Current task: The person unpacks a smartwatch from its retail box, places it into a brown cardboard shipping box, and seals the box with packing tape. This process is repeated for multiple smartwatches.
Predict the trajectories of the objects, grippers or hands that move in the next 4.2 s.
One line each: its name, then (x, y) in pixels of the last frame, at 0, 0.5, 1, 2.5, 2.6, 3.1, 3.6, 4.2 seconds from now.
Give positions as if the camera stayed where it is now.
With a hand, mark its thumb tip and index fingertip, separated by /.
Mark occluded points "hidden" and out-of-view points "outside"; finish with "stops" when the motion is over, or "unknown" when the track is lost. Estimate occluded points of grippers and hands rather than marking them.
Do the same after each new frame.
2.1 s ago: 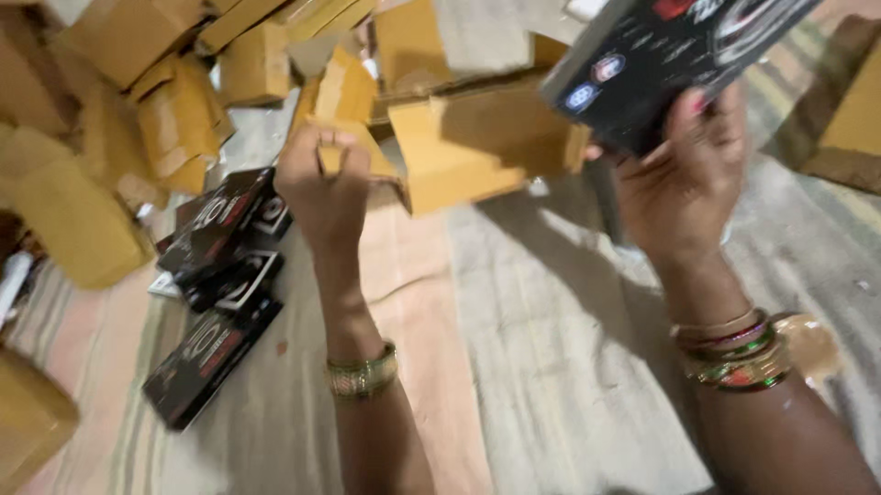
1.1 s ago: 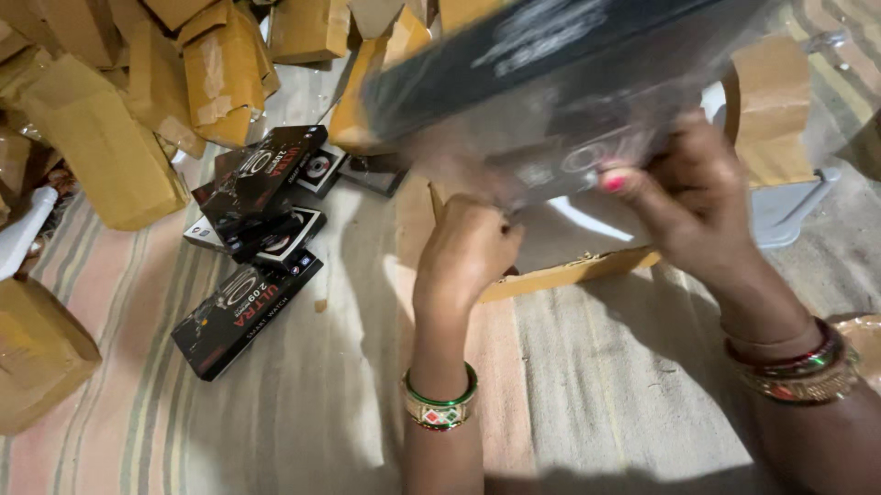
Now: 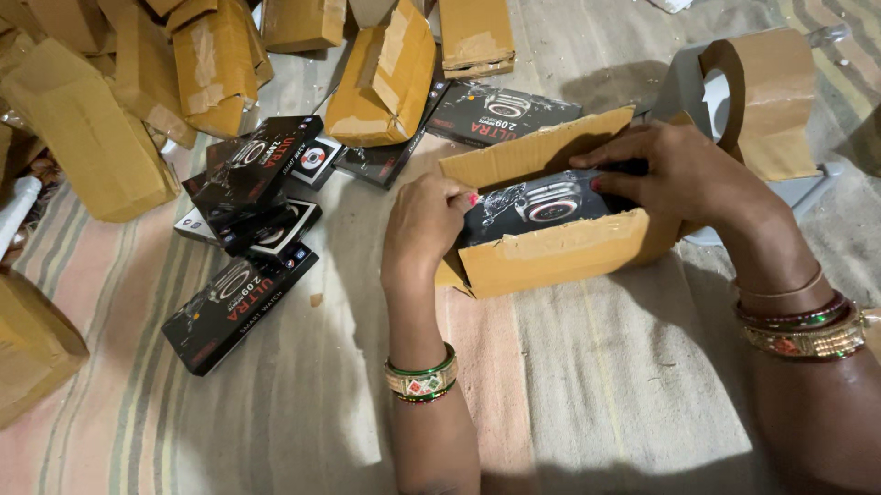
black smartwatch retail box: (544, 206) (541, 218) (560, 220) hidden hidden hidden hidden hidden
left hand: (464, 194)/(463, 194) (476, 220)/(468, 204) (513, 183)/(483, 163) (479, 239)/(467, 208) (479, 229)/(467, 206) (475, 229)/(473, 195) (517, 220)/(520, 211) (566, 217)/(546, 199)
right hand: (596, 187)/(580, 158) (587, 200)/(610, 187) (585, 228)/(596, 129) (584, 242)/(601, 146) (585, 238)/(606, 154) (602, 195)/(594, 152) (602, 192)/(588, 175) (802, 152)/(817, 129)

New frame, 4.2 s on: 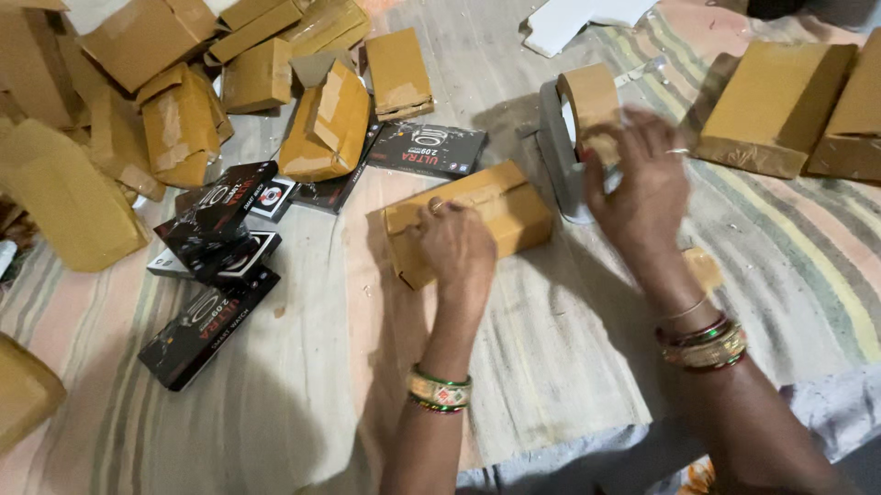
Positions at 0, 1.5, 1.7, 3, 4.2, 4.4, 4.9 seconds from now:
brown cardboard shipping box: (471, 220) (458, 239) (453, 240) (452, 230) (464, 235) (449, 243) (420, 193)
strip of brown packing tape: hidden (510, 178) (462, 212) hidden hidden hidden hidden
left hand: (468, 222)/(452, 211) (504, 269)/(431, 196) (499, 279)/(436, 204) (404, 209)/(368, 199) (419, 219)/(375, 211) (421, 233)/(373, 235) (381, 234)/(346, 199)
right hand: (594, 152)/(595, 136) (521, 183)/(535, 189) (472, 209)/(477, 199) (431, 282)/(425, 227) (421, 237)/(423, 193) (462, 195)/(485, 158) (508, 140)/(508, 134)

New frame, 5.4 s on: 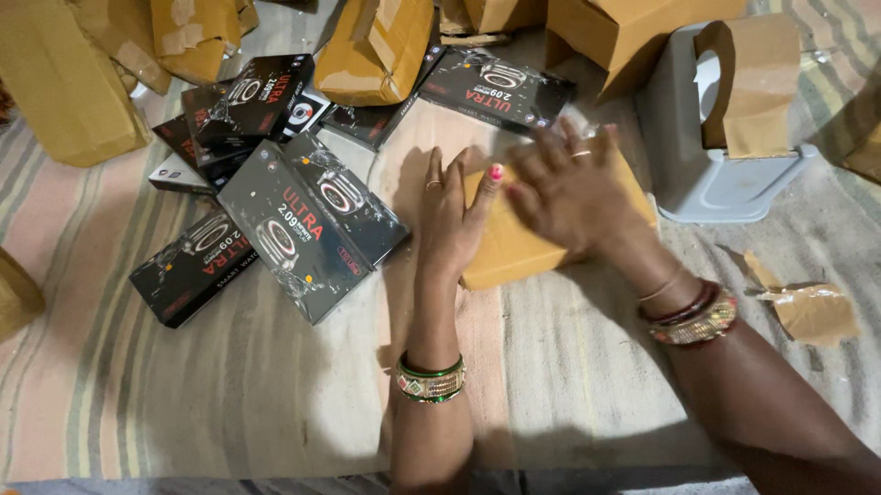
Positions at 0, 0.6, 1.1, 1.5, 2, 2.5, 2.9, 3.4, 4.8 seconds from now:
brown cardboard shipping box: (544, 220) (529, 222) outside outside outside outside outside outside outside
black smartwatch retail box: (496, 88) (496, 88) (496, 88) (496, 88) (496, 88) (496, 88) (473, 93) (466, 153) (518, 141)
left hand: (498, 173)/(463, 149) (497, 186)/(459, 150) (414, 158)/(433, 141) (441, 158)/(452, 145) (472, 165)/(471, 153) (469, 163)/(466, 155) (468, 162)/(457, 155) (472, 143)/(429, 110) (478, 170)/(482, 128)
right hand: (507, 189)/(511, 142) (601, 277)/(541, 150) (860, 153)/outside outside (798, 142)/(857, 58) (866, 90)/outside (478, 143)/(502, 66) (488, 164)/(480, 154) (511, 205)/(509, 143)

